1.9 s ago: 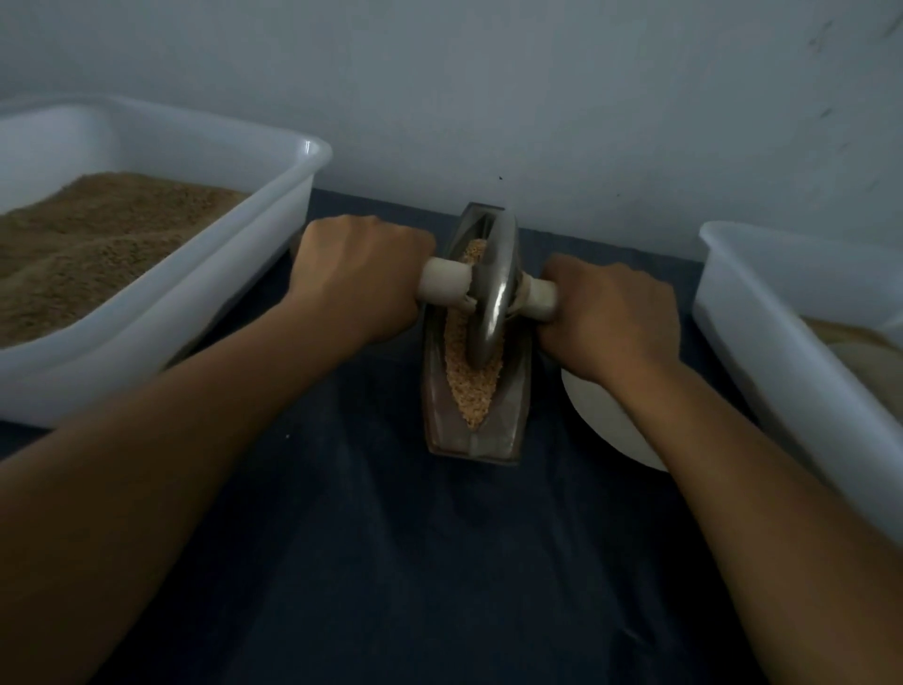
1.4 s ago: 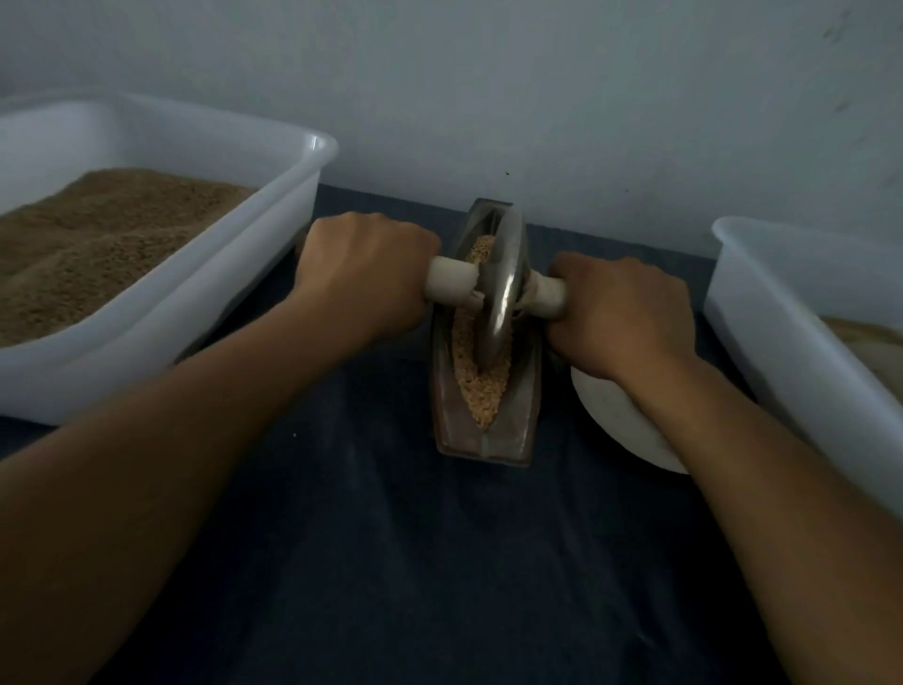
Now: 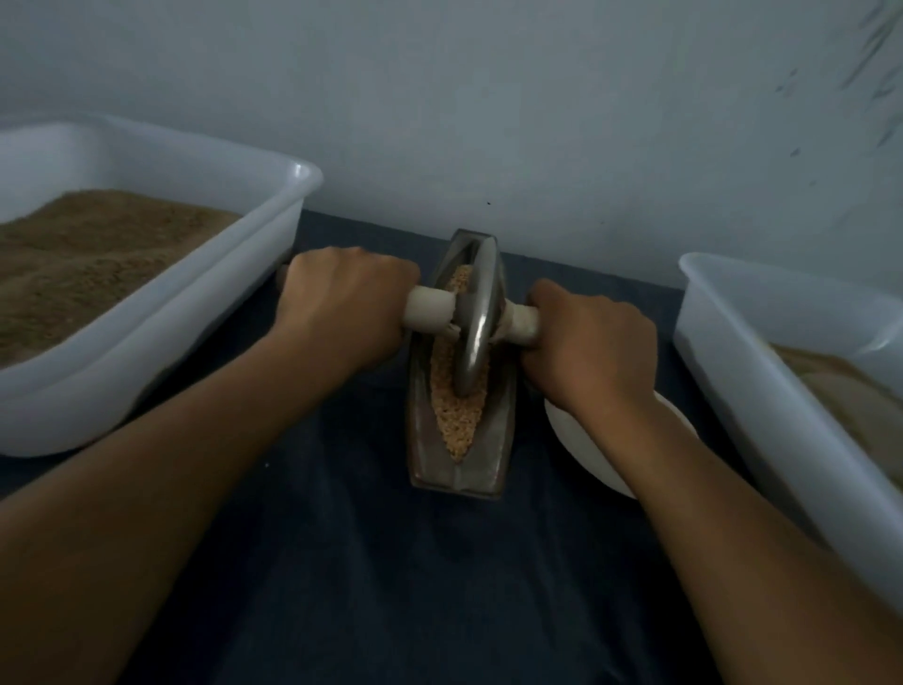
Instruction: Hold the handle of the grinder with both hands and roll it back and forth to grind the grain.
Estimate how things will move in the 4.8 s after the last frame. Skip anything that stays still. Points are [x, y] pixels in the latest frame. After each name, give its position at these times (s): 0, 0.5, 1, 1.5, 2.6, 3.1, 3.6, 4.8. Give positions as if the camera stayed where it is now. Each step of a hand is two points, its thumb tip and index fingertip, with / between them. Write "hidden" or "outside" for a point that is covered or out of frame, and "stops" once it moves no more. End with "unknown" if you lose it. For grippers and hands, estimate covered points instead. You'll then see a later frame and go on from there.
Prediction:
metal grinding wheel with handles: [477, 316] [469, 318] [476, 293] [477, 297] [476, 310] [477, 283] [474, 304] [479, 287]
left hand: [401, 318]/[401, 299] [394, 321]/[393, 307] [408, 294]/[403, 281] [407, 292]/[403, 277] [401, 327]/[403, 301] [412, 294]/[408, 277] [405, 322]/[400, 295] [412, 298]/[396, 284]
right hand: [531, 338]/[545, 332] [526, 332]/[537, 325] [516, 323]/[533, 318] [517, 315]/[527, 308] [524, 339]/[530, 330] [512, 340]/[530, 329] [521, 327]/[524, 312] [510, 324]/[520, 307]

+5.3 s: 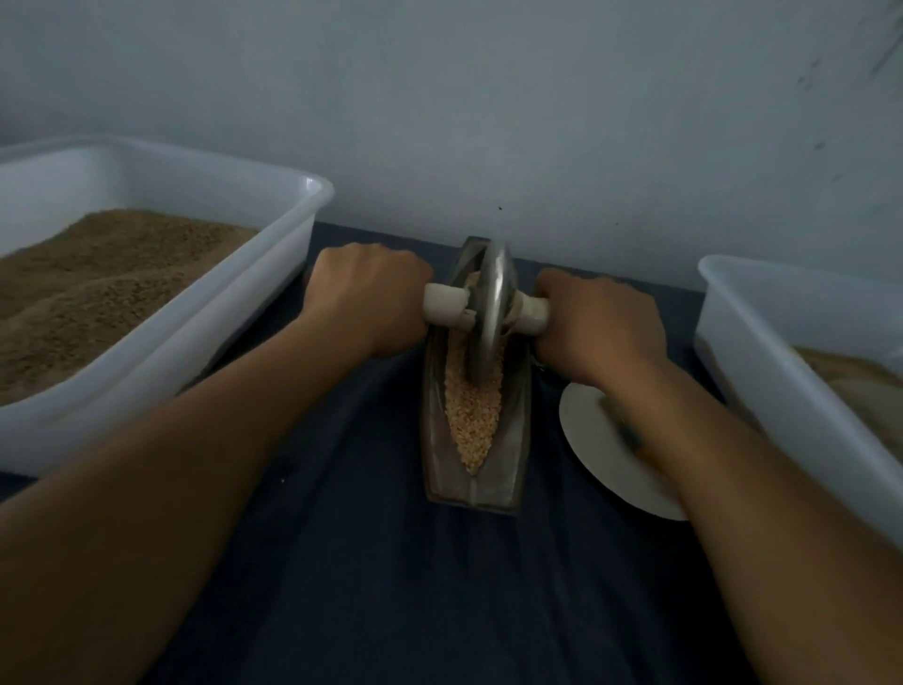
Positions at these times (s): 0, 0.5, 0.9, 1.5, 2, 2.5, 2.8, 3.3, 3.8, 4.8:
metal grinding wheel with handles: [490, 311] [488, 333] [491, 313] [489, 300] [493, 333] [489, 329] [495, 304] [496, 297] [489, 329] [493, 297]
left hand: [417, 314]/[413, 300] [409, 336]/[401, 317] [418, 316]/[411, 301] [420, 309]/[413, 296] [413, 338]/[409, 305] [411, 334]/[405, 308] [421, 303]/[416, 287] [422, 299]/[417, 283] [416, 329]/[410, 303] [422, 299]/[418, 282]
right hand: [531, 328]/[548, 309] [553, 357]/[564, 342] [536, 326]/[547, 304] [526, 320]/[538, 308] [546, 355]/[561, 346] [545, 349]/[557, 336] [531, 326]/[547, 315] [527, 318]/[542, 314] [543, 351]/[558, 342] [527, 319]/[540, 310]

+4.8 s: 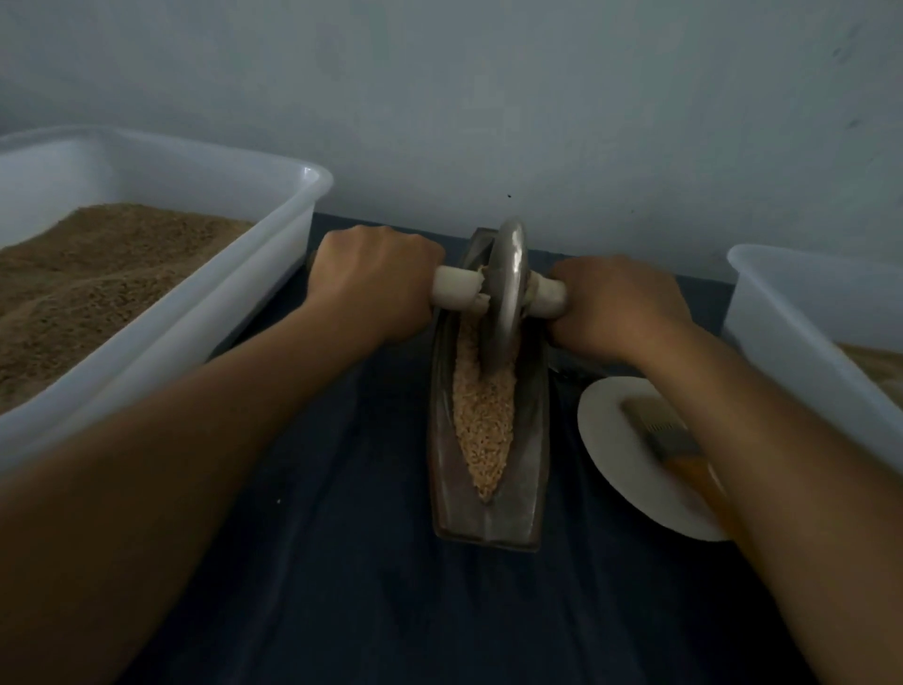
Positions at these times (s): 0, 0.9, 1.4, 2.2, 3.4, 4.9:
metal grinding wheel with handles: [505, 292] [502, 347] [507, 333] [506, 301] [503, 315] [505, 300]
left hand: [429, 295]/[424, 277] [417, 352]/[407, 328] [421, 336]/[413, 312] [428, 310]/[423, 284] [423, 325]/[417, 301] [425, 306]/[419, 283]
right hand: [542, 315]/[556, 305] [561, 375]/[587, 368] [558, 352]/[579, 342] [545, 322]/[557, 310] [552, 341]/[565, 327] [553, 326]/[565, 319]

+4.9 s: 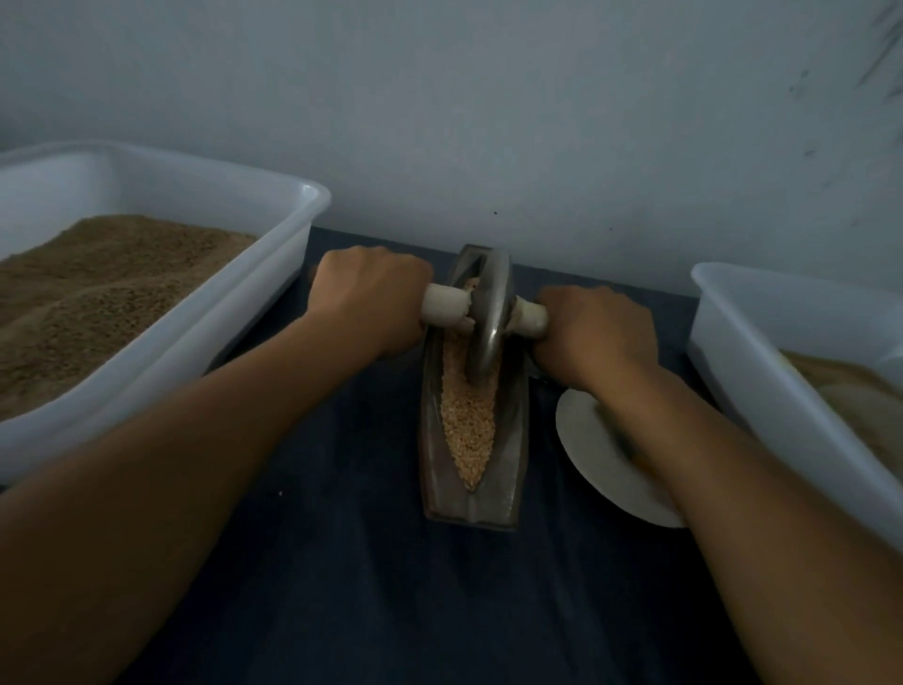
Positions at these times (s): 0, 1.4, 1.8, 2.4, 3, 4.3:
metal grinding wheel with handles: [490, 311] [486, 307] [487, 302] [487, 349] [490, 327] [485, 351]
left hand: [416, 315]/[410, 294] [417, 312]/[412, 298] [418, 307]/[415, 290] [414, 369]/[401, 338] [415, 338]/[409, 315] [414, 378]/[399, 352]
right hand: [534, 335]/[544, 328] [530, 329]/[542, 320] [526, 323]/[535, 316] [543, 363]/[555, 352] [533, 347]/[539, 330] [533, 368]/[546, 350]

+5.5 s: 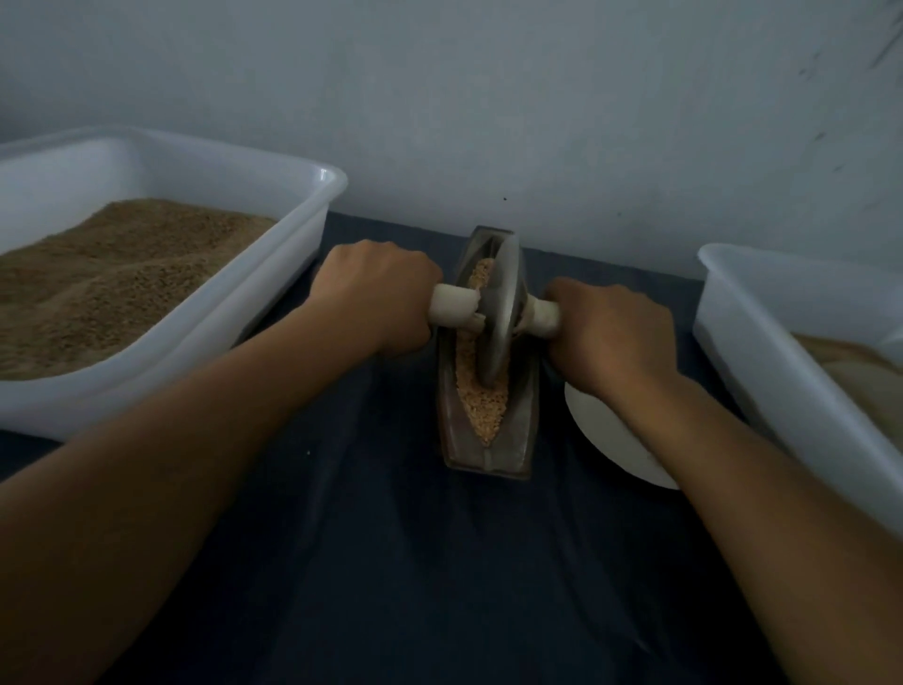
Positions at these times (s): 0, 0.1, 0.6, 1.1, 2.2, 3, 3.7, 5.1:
metal grinding wheel with handles: [499, 311] [499, 320] [500, 319] [503, 288] [502, 322] [502, 287] [499, 323] [501, 313]
left hand: [426, 322]/[422, 300] [424, 331]/[418, 306] [423, 329]/[416, 304] [432, 292]/[427, 273] [433, 336]/[422, 309] [433, 289]/[431, 271] [427, 349]/[417, 315] [427, 330]/[418, 300]
right hand: [546, 327]/[558, 314] [550, 334]/[562, 323] [543, 335]/[553, 323] [534, 316]/[543, 301] [550, 345]/[565, 328] [537, 304]/[548, 281] [550, 345]/[572, 329] [542, 335]/[553, 305]

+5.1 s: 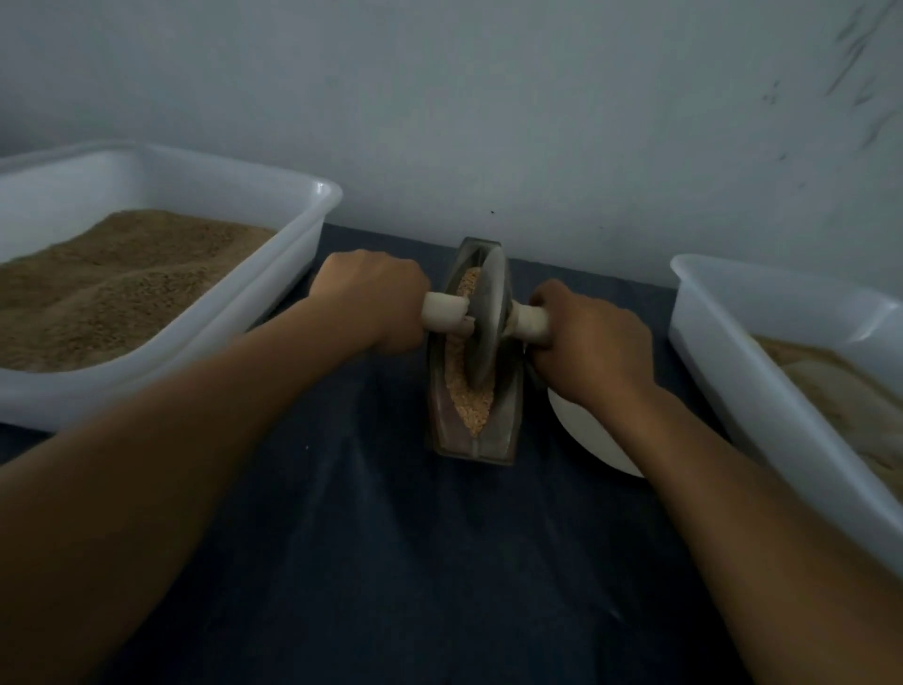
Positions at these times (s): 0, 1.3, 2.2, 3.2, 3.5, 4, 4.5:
metal grinding wheel with handles: [488, 318] [492, 290] [486, 324] [489, 309] [495, 333] [486, 309] [492, 289]
left hand: [419, 334]/[410, 306] [423, 294]/[416, 276] [415, 341]/[404, 320] [422, 317]/[417, 297] [417, 325]/[414, 304] [420, 316]/[414, 300] [425, 290]/[418, 275]
right hand: [526, 338]/[536, 310] [521, 322]/[541, 319] [534, 341]/[554, 334] [527, 327]/[542, 318] [534, 361]/[552, 349] [526, 328]/[538, 319] [518, 323]/[537, 319]

